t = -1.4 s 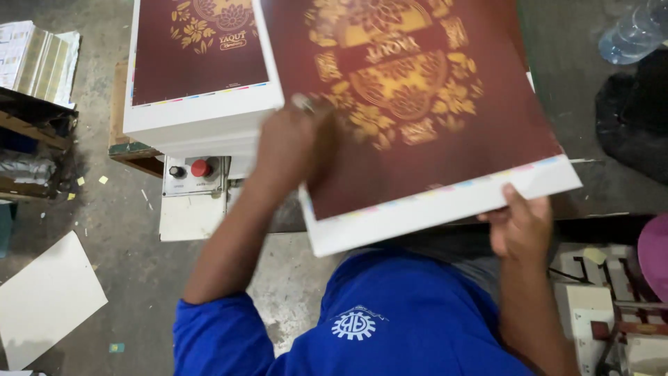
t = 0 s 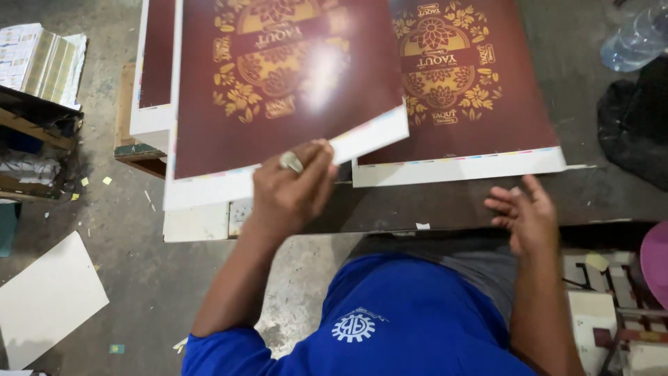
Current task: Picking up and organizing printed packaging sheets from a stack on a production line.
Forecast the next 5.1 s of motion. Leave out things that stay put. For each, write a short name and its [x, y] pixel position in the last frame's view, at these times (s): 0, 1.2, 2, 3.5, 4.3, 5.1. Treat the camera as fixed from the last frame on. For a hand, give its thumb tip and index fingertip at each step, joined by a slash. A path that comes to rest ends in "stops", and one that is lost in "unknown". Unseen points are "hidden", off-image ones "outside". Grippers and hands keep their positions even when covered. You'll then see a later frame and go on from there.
maroon and gold printed sheet: [278, 40] [463, 121] [434, 70] hidden hidden hidden
maroon and gold printed sheet: [159, 42] [238, 17] [271, 42] [458, 116] [445, 51] hidden
maroon and gold printed sheet: hidden hidden [156, 49] [255, 23] outside [472, 88]
left hand: [332, 161]/[329, 148] [278, 84]/[280, 76] [325, 154]/[321, 140] [291, 96]/[287, 96] [339, 117]/[340, 108] [337, 179]/[325, 131]
right hand: [515, 191]/[524, 175] [557, 243]/[560, 232] [517, 190]/[520, 179] [546, 242]/[553, 230] [497, 201]/[497, 185] [577, 249]/[584, 242]

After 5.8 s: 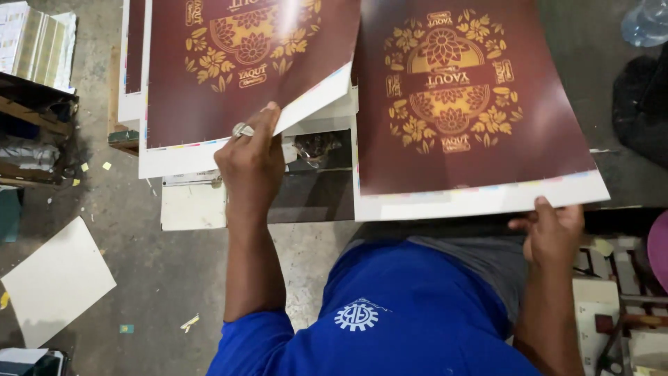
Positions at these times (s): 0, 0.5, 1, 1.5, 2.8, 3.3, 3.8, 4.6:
maroon and gold printed sheet: [447, 79] [445, 12] hidden hidden hidden hidden hidden hidden
maroon and gold printed sheet: [253, 21] [273, 10] [386, 41] [474, 92] outside hidden hidden hidden
maroon and gold printed sheet: [135, 42] [135, 42] [135, 42] outside [332, 30] [452, 69] [460, 96] [462, 13]
maroon and gold printed sheet: hidden hidden hidden hidden outside outside outside [287, 35]
left hand: [269, 128]/[275, 104] [334, 153]/[334, 128] [326, 125]/[317, 91] [277, 57]/[276, 44] [434, 225]/[437, 182] [302, 98]/[283, 56] [264, 79]/[264, 60] [419, 186]/[416, 165]
right hand: [540, 195]/[548, 181] [479, 184]/[481, 161] [514, 187]/[527, 168] [570, 223]/[575, 210] [462, 180]/[456, 160] [566, 212]/[577, 196] [565, 222]/[573, 207] [463, 191]/[460, 163]

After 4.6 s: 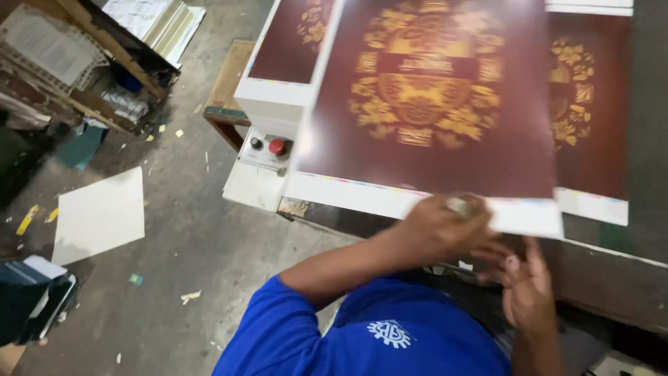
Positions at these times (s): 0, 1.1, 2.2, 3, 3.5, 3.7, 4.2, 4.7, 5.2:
maroon and gold printed sheet: [428, 65] [559, 167] [612, 55] hidden hidden hidden hidden hidden hidden
maroon and gold printed sheet: [297, 26] hidden [467, 57] [545, 153] [536, 137] [534, 108] [623, 88] hidden hidden
maroon and gold printed sheet: hidden hidden [340, 2] [368, 11] [396, 29] [399, 28] [460, 65] [556, 139] [541, 160]
maroon and gold printed sheet: hidden hidden hidden hidden [295, 32] [295, 32] [295, 32] [295, 32] [353, 23]
right hand: [516, 254]/[518, 226] [640, 344]/[648, 336] [498, 238]/[494, 215] [633, 324]/[642, 314] [608, 275]/[618, 265] [610, 246]/[610, 237] [518, 232]/[514, 212] [638, 309]/[647, 302] [616, 317]/[621, 306]

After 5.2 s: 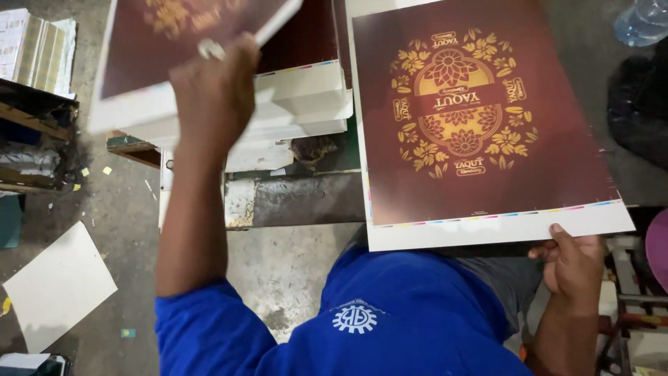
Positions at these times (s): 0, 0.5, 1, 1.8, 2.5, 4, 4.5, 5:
maroon and gold printed sheet: [457, 99] [443, 62] [439, 41] hidden hidden hidden hidden hidden
maroon and gold printed sheet: [198, 13] [256, 21] [273, 42] [387, 56] [438, 96] hidden hidden hidden
maroon and gold printed sheet: hidden [152, 56] [152, 56] [152, 56] [216, 7] [445, 61] [425, 72] [401, 8]
maroon and gold printed sheet: hidden hidden hidden hidden hidden outside [215, 5] [241, 24]
left hand: [252, 56]/[252, 49] [308, 132]/[307, 120] [325, 142]/[323, 125] [369, 174]/[364, 147] [289, 103]/[274, 82] [303, 115]/[271, 76] [260, 72]/[256, 69] [343, 155]/[330, 137]
right hand: [556, 224]/[558, 213] [537, 183]/[521, 190] unknown

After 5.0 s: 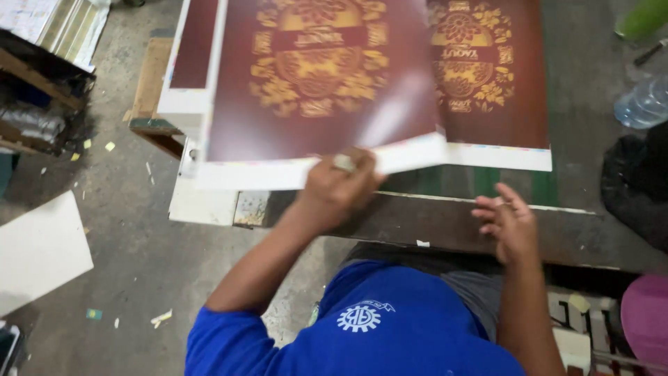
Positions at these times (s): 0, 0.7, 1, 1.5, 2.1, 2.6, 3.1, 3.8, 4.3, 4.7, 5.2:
maroon and gold printed sheet: [318, 38] [479, 98] [485, 140] [470, 120] [523, 56] hidden hidden hidden hidden hidden hidden
maroon and gold printed sheet: [194, 37] [194, 37] [287, 50] [328, 30] [399, 55] [473, 103] [491, 137] [470, 82] [532, 62] hidden hidden
maroon and gold printed sheet: hidden hidden hidden [208, 47] [208, 47] [208, 47] [294, 22] [337, 37] [403, 65] [472, 109] [486, 143]
maroon and gold printed sheet: hidden hidden hidden hidden hidden hidden hidden [214, 36] [214, 36] [214, 36] [277, 32]
left hand: [380, 174]/[372, 154] [354, 109]/[335, 60] [328, 103]/[319, 86] [337, 125]/[334, 116] [431, 206]/[429, 188] [341, 117]/[330, 85] [318, 83]/[317, 74] [360, 161]/[359, 145] [444, 225]/[434, 191] [330, 122]/[319, 76] [309, 79]/[305, 72]
right hand: [499, 198]/[500, 184] [573, 250]/[580, 233] [575, 275]/[583, 263] [534, 235]/[541, 225] [458, 215]/[450, 193] [547, 252]/[550, 241] [546, 270]/[553, 255] [516, 206]/[523, 194] [475, 215]/[474, 198] [557, 261]/[560, 251] [553, 276]/[561, 264]

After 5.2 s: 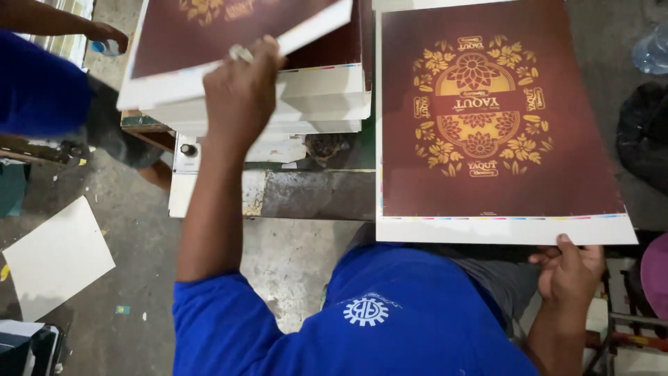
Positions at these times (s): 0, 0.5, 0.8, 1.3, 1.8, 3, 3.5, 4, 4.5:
maroon and gold printed sheet: [477, 103] [455, 50] [482, 17] hidden hidden hidden hidden hidden hidden
maroon and gold printed sheet: [224, 10] [267, 21] [306, 30] [439, 53] [477, 104] outside hidden hidden hidden
maroon and gold printed sheet: hidden [150, 43] [150, 43] [150, 43] [256, 14] [345, 27] [475, 68] [478, 103] [459, 56]
maroon and gold printed sheet: hidden hidden hidden hidden hidden outside outside [232, 12] [286, 6]
left hand: [278, 58]/[272, 50] [325, 128]/[321, 110] [413, 183]/[406, 158] [344, 94]/[326, 56] [289, 64]/[286, 46] [434, 199]/[424, 168] [315, 94]/[300, 50] [281, 50]/[278, 55] [336, 132]/[330, 117]
right hand: [562, 235]/[569, 221] [532, 171]/[534, 161] [478, 189]/[475, 164] [558, 207]/[564, 190] [572, 237]/[577, 228] [464, 178]/[460, 160] [579, 225]/[581, 214] [566, 236]/[569, 224] [546, 176]/[548, 165]

